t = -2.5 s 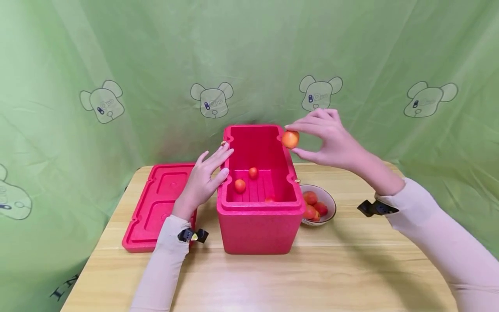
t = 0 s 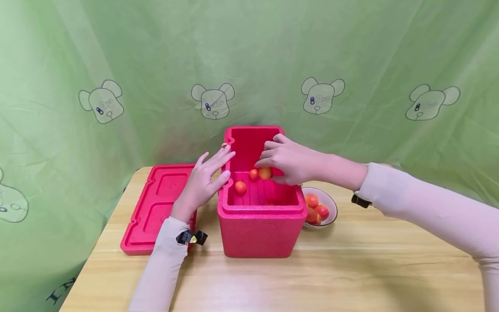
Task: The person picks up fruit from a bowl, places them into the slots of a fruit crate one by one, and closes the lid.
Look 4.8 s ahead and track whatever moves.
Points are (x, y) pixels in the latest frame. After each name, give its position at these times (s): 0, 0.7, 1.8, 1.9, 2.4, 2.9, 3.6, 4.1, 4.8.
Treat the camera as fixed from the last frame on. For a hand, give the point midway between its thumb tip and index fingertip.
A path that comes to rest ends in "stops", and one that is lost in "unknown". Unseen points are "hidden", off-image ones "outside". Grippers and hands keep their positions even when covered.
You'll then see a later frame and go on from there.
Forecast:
right hand: (275, 174) (275, 175) (316, 164) (318, 170) (315, 200) (320, 204) (316, 200) (317, 198) (321, 199)

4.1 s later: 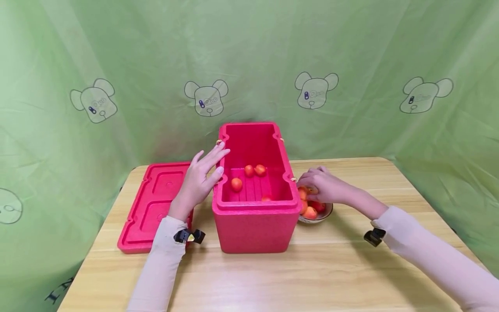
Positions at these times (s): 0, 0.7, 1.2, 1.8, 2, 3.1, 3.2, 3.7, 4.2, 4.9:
small orange-red fruit: (304, 192) (305, 194) (305, 192) (307, 174) (309, 162) (279, 145) (275, 150) (265, 167) (258, 171) (264, 189)
right hand: (312, 193) (316, 194) (314, 193) (320, 176) (320, 163) (292, 148) (288, 153) (278, 169) (270, 172) (270, 167)

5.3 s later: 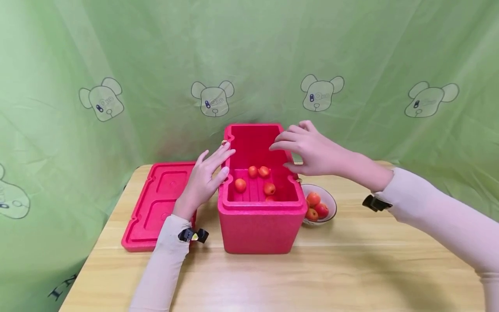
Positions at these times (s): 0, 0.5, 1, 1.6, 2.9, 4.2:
small orange-red fruit: (313, 199) (313, 199) (313, 199) (313, 199) (312, 197) (311, 161)
right hand: (291, 157) (321, 155) (318, 181) (314, 199) (312, 202) (322, 162)

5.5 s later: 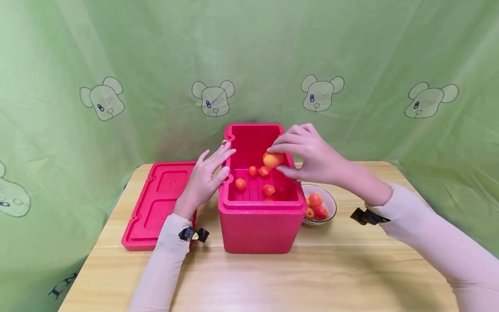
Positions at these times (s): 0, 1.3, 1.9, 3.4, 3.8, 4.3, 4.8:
small orange-red fruit: (273, 159) (263, 178) (263, 175) (263, 183) stops
right hand: (286, 162) (276, 179) (276, 177) (320, 167) (317, 186) (316, 205) (318, 213)

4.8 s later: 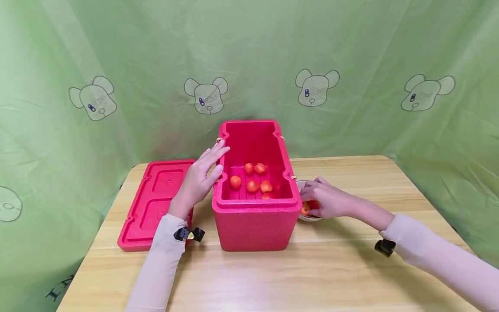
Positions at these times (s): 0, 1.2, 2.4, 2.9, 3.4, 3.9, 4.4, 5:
small red-orange fruit: (314, 205) (311, 200) (307, 154) (289, 148) (272, 160) (265, 159) (261, 154) (259, 153)
right hand: (314, 210) (309, 202) (319, 156) (301, 151) (284, 162) (277, 161) (273, 158) (270, 157)

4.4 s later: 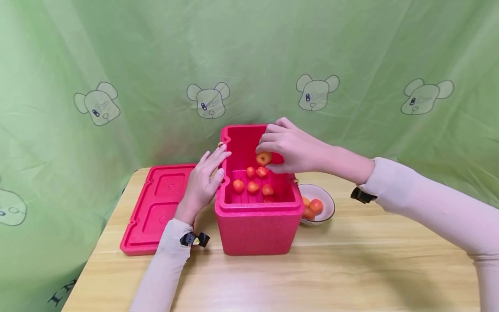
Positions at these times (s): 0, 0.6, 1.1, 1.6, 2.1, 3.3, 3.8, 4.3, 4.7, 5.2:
small red-orange fruit: (264, 158) (261, 157) (261, 175) hidden hidden hidden hidden hidden hidden hidden
small orange-red fruit: (316, 206) (316, 206) (316, 206) (316, 206) (316, 206) (316, 206) (314, 204) (312, 202) (308, 198) (309, 179)
right hand: (275, 162) (272, 160) (275, 161) (277, 156) (296, 141) (316, 199) (314, 201) (313, 204) (313, 199) (320, 181)

